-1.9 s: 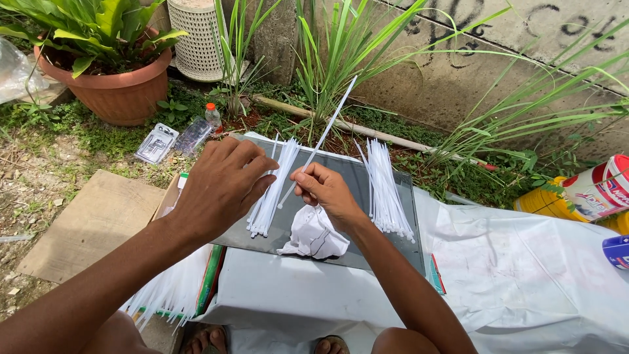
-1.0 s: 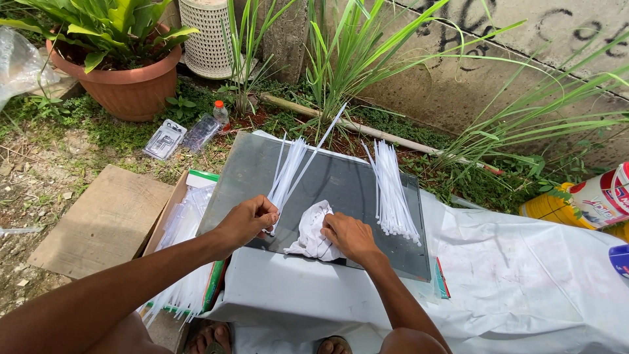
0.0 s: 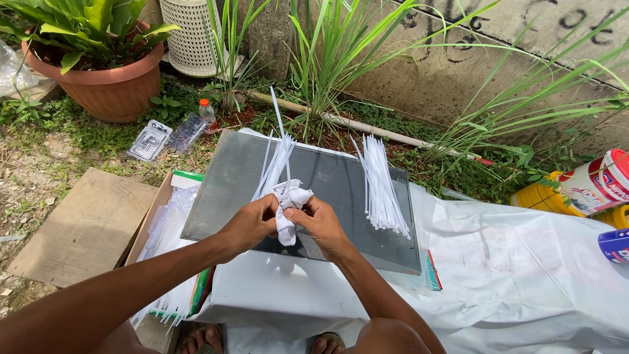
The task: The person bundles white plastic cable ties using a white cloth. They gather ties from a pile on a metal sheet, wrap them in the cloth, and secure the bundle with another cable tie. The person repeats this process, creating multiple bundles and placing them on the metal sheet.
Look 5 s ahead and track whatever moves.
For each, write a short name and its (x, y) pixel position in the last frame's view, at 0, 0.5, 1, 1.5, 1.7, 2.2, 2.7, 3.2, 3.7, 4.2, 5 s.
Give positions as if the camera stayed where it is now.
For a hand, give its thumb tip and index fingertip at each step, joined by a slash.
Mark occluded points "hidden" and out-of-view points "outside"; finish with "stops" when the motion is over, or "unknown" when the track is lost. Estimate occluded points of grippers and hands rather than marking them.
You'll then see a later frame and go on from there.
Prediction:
white cloth with black writing: (290, 205) (289, 192) (330, 168) (306, 180) (307, 179) (355, 136) (373, 166) (291, 184) (318, 178) (286, 189) (285, 186)
white plastic cable tie: (284, 148) (311, 170) (325, 172) (319, 171) (330, 165) (328, 180) (309, 168) (302, 174) (296, 162) (296, 158) (315, 136)
left hand: (286, 221)/(283, 221) (283, 208)/(283, 207) (274, 206)/(271, 203) (280, 218)/(278, 216) (283, 222)/(280, 220) (276, 228)/(273, 227) (263, 204)/(258, 203) (279, 208)/(277, 207) (258, 187)/(256, 188) (275, 194)/(268, 190) (278, 209)/(276, 206)
right hand: (285, 211)/(285, 198) (290, 199)/(290, 192) (351, 174)/(343, 173) (318, 176)/(317, 178) (319, 179)/(316, 184) (375, 133)/(372, 138) (389, 169)/(380, 172) (294, 191)/(292, 188) (326, 177)/(325, 181) (282, 195)/(281, 195) (283, 190)/(281, 185)

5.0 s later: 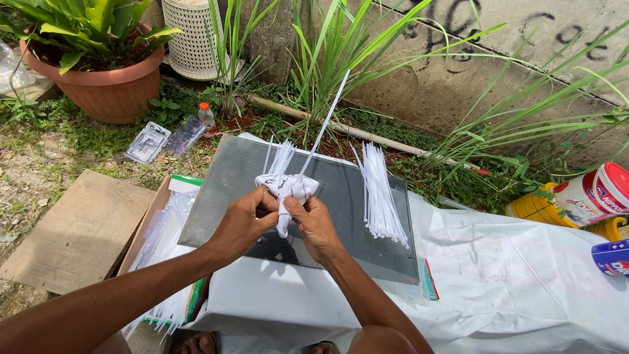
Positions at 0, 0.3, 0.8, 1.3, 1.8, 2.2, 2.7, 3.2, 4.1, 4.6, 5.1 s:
white cloth with black writing: (287, 194) (287, 193) (347, 151) (419, 179) (296, 178) (288, 186) (385, 118) (337, 214) (323, 218) stops
white plastic cable tie: (316, 144) (312, 165) (333, 179) (318, 168) (301, 123) (323, 123) (327, 173) (242, 173) (257, 178) (257, 190) (257, 190)
left hand: (277, 216)/(275, 213) (278, 222)/(275, 220) (276, 235)/(275, 232) (254, 193)/(253, 195) (285, 205)/(283, 207) (280, 212)/(278, 212) (270, 220)/(268, 220) (226, 207)/(223, 211) (233, 213)/(228, 218) (225, 205)/(215, 211) (154, 282)/(155, 260)
right hand: (283, 197)/(281, 192) (292, 192)/(289, 196) (363, 144)/(362, 142) (435, 185)/(427, 181) (294, 183)/(291, 176) (281, 198)/(282, 194) (398, 112)/(396, 110) (332, 213)/(336, 213) (313, 227)/(321, 224) stops

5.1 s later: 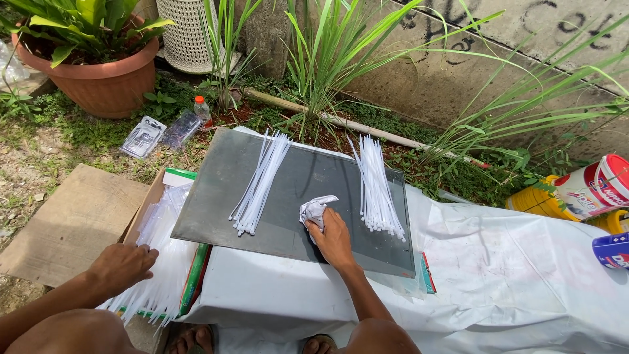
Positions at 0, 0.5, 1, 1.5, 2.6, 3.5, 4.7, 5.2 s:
white cloth with black writing: (316, 211) (286, 216) (286, 216) (288, 218) (288, 218) (287, 193) (304, 192) (292, 193)
white plastic cable tie: hidden hidden (115, 264) (95, 233) (256, 216) (247, 205) (272, 237) (294, 179)
left hand: (150, 276)/(150, 254) (132, 273)/(145, 260) (132, 265)/(123, 257) (70, 249)/(55, 237) (237, 214)/(236, 213) (278, 200)/(279, 190) (291, 211)/(288, 210) (296, 199)/(292, 185)
right hand: (309, 223)/(313, 218) (295, 235)/(294, 213) (295, 236)/(294, 214) (298, 222)/(301, 206) (311, 220)/(310, 212) (302, 199)/(305, 198) (299, 200)/(296, 186) (288, 202)/(279, 195)

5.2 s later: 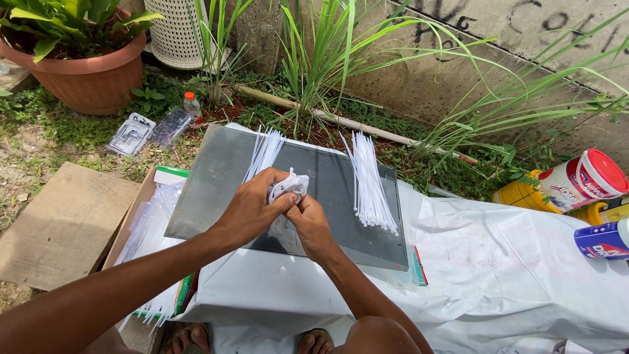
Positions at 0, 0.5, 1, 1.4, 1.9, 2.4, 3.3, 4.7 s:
white cloth with black writing: (289, 189) (278, 194) (267, 212) (262, 210) (253, 210) (208, 157) (251, 214) (258, 192)
white plastic cable tie: (291, 175) (271, 189) (206, 246) (224, 224) (256, 191) (329, 152) (229, 220) (233, 242)
left hand: (294, 195)/(289, 181) (277, 187)/(276, 190) (264, 182)/(273, 184) (278, 197)/(276, 202) (264, 192)/(261, 198) (211, 143)/(206, 139) (267, 206)/(264, 198) (267, 183)/(266, 179)
right hand: (285, 198)/(276, 191) (289, 183)/(291, 174) (290, 186)/(290, 186) (284, 190)/(283, 188) (332, 165)/(331, 166) (407, 144)/(404, 145) (273, 194)/(281, 193) (296, 182)/(296, 180)

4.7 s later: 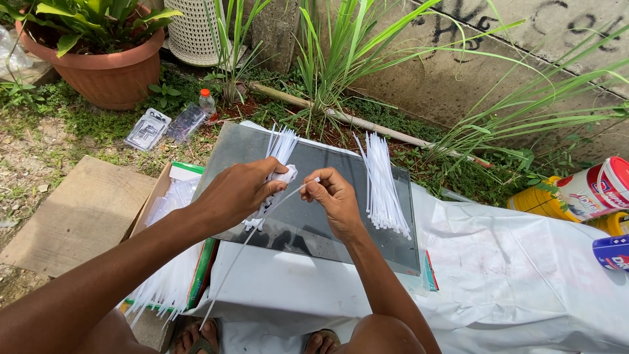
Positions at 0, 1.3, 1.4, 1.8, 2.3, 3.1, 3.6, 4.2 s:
white cloth with black writing: (272, 192) (278, 183) (265, 183) (236, 172) (243, 172) (256, 170) (260, 176) (223, 164)
white plastic cable tie: (247, 241) (276, 183) (291, 177) (369, 129) (282, 173) (291, 170) stops
left hand: (281, 183)/(281, 179) (273, 189)/(275, 183) (261, 190)/(263, 184) (230, 178)/(231, 170) (238, 179)/(239, 171) (253, 171)/(249, 167) (255, 184)/(252, 178) (230, 163)/(229, 154)
right hand: (310, 182)/(309, 181) (339, 162)/(340, 166) (360, 158)/(362, 161) (410, 140)/(414, 144) (262, 206)/(271, 209) (171, 289)/(176, 287) (169, 279)/(164, 283) (262, 155)/(260, 154)

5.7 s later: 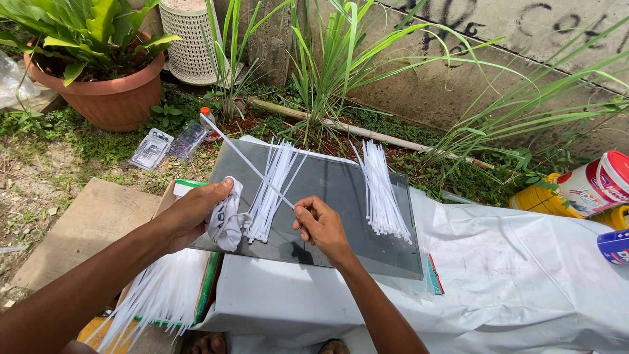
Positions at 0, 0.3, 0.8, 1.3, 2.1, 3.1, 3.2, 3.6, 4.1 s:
white cloth with black writing: (225, 214) (234, 196) (263, 189) (261, 197) (253, 205) (228, 159) (244, 169) (239, 180) (212, 182)
white plastic cable tie: (251, 165) (248, 173) (245, 191) (226, 199) (237, 202) (230, 191) (215, 193) (234, 191) (255, 184)
left hand: (230, 183)/(238, 194) (237, 184)/(243, 175) (278, 214)/(277, 189) (258, 207)/(258, 197) (258, 203)/(254, 206) (241, 174)/(240, 145) (257, 185)/(257, 154) (262, 194)/(264, 182) (244, 184)/(243, 184)
right hand: (298, 207)/(294, 210) (289, 210)/(285, 213) (271, 198)/(267, 204) (274, 197)/(273, 199) (287, 189)/(288, 187) (287, 187)/(293, 190) (280, 189)/(285, 191) (282, 190)/(287, 194) (307, 179)/(305, 180)

